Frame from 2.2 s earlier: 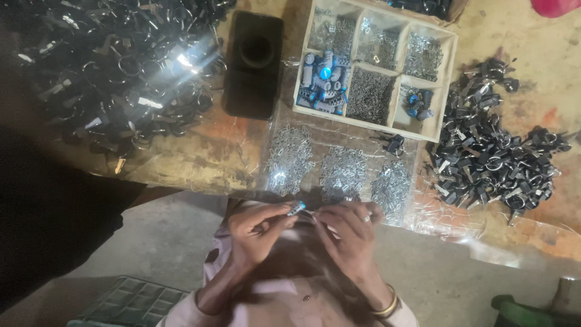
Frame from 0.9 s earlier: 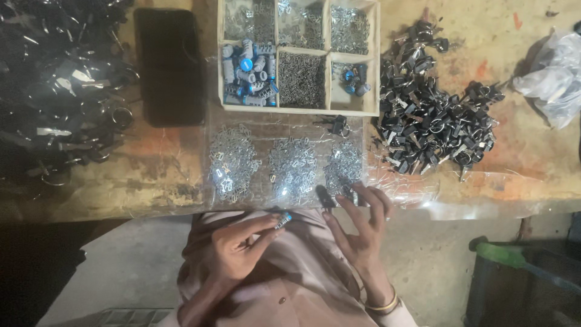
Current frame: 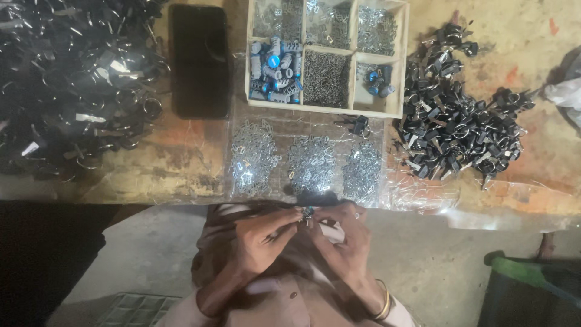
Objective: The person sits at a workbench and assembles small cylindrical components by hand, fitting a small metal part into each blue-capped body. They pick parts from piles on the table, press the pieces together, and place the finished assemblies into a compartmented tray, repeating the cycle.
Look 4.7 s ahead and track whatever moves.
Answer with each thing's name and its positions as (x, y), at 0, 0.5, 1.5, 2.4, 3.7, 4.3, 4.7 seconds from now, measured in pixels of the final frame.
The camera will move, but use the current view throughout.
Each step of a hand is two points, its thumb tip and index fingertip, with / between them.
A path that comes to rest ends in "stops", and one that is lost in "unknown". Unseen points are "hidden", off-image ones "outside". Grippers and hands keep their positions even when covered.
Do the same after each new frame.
blue-capped grey lock cylinder: (307, 214) (310, 223) (292, 198) (295, 221) (304, 213) (308, 216) (300, 210)
black-headed keys on a ring: (360, 126) (360, 126) (360, 126) (360, 126) (330, 216) (330, 219) (328, 207)
left hand: (295, 227)/(296, 212) (301, 233)/(300, 219) (288, 210)/(281, 200) (290, 224)/(293, 212) (296, 213)/(280, 211) (301, 217)/(274, 214) (291, 206)/(264, 209)
right hand: (313, 224)/(317, 213) (352, 222)/(356, 214) (308, 210)/(307, 204) (322, 196)/(320, 182) (316, 213)/(326, 212) (315, 219)/(327, 217) (329, 210)/(333, 200)

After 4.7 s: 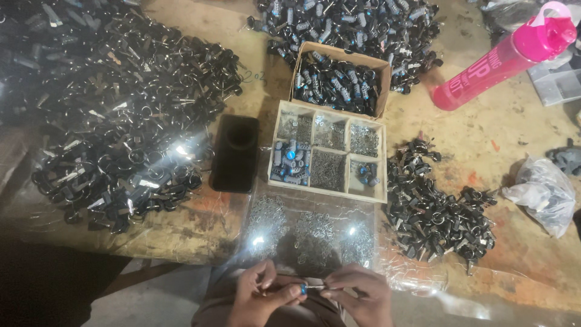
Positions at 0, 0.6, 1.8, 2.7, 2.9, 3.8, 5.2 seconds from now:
left hand: (292, 285)/(266, 286) (293, 290)/(267, 291) (286, 297)/(273, 287) (360, 181)/(365, 179) (361, 179)/(367, 178) (317, 179)/(317, 170) (315, 188)/(317, 172)
right hand: (328, 293)/(332, 282) (324, 300)/(326, 295) (386, 148)/(383, 141) (425, 228)/(428, 220) (431, 237)/(430, 232) (351, 200)/(352, 192) (332, 180)/(328, 174)

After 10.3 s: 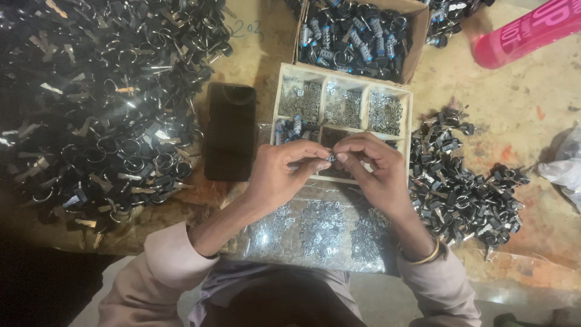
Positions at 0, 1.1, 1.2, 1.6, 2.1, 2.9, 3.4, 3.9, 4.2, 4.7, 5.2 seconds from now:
blue-capped grey lock cylinder: (330, 158) (329, 158) (329, 157) (333, 156) (333, 157) (333, 155) (330, 150) (307, 209) (286, 252) (296, 262) (305, 261)
left hand: (324, 164)/(327, 152) (323, 164)/(326, 152) (323, 163)/(325, 152) (321, 162)/(325, 150) (321, 162)/(325, 150) (323, 162)/(326, 151) (320, 156)/(322, 145) (293, 215)/(298, 197) (277, 263)/(280, 242) (289, 274)/(289, 257) (297, 273)/(298, 255)
right hand: (340, 157)/(337, 148) (341, 159)/(335, 150) (341, 160)/(335, 149) (347, 153)/(344, 146) (345, 154)/(340, 149) (363, 146)/(358, 133) (373, 219)/(382, 215) (328, 275)/(335, 252) (333, 273)/(344, 253) (336, 270)/(343, 259) (339, 270)/(337, 261)

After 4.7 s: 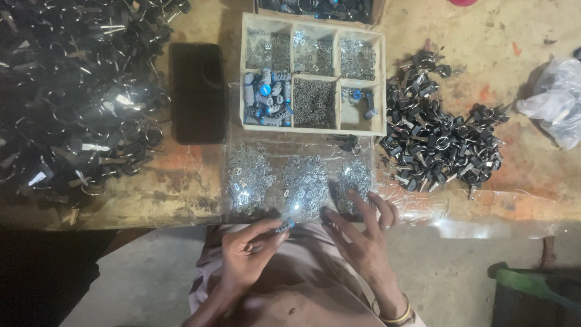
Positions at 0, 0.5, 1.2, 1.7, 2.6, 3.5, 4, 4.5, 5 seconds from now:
blue-capped grey lock cylinder: (286, 225) (294, 223) (301, 231) (289, 225) (297, 226) (287, 224) (264, 223) (259, 222) (283, 222)
left hand: (280, 238)/(279, 222) (287, 236)/(287, 219) (292, 243)/(292, 230) (283, 238)/(280, 222) (288, 241)/(290, 232) (281, 237)/(279, 221) (261, 236)/(256, 223) (256, 234)/(250, 221) (278, 235)/(275, 218)
right hand: (325, 229)/(331, 216) (327, 227)/(324, 218) (314, 239)/(315, 227) (327, 229)/(325, 225) (305, 236)/(314, 230) (299, 230)/(302, 222) (283, 231)/(277, 216) (285, 228)/(274, 213) (298, 229)/(295, 220)

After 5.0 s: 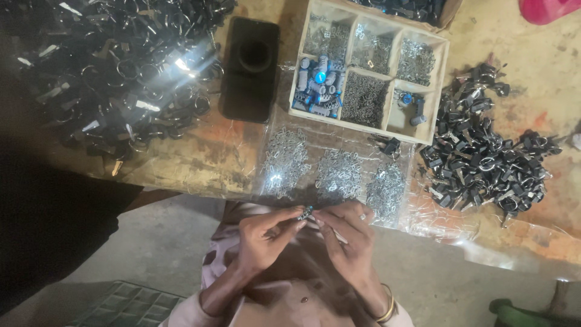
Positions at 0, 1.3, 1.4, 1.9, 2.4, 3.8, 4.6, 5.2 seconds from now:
blue-capped grey lock cylinder: (305, 213) (308, 221) (308, 220) (311, 217) (316, 218) (317, 227) (320, 224) (326, 252)
left hand: (298, 226)/(298, 208) (301, 231)/(300, 215) (301, 231)/(299, 214) (304, 228)/(302, 212) (305, 229)/(308, 214) (309, 237)/(310, 221) (311, 234)/(314, 219) (314, 257)/(321, 250)
right hand: (320, 223)/(319, 214) (353, 231)/(367, 219) (353, 230)/(364, 221) (345, 233)/(347, 227) (322, 232)/(329, 222) (359, 230)/(367, 224) (331, 235)/(333, 224) (324, 259)/(330, 246)

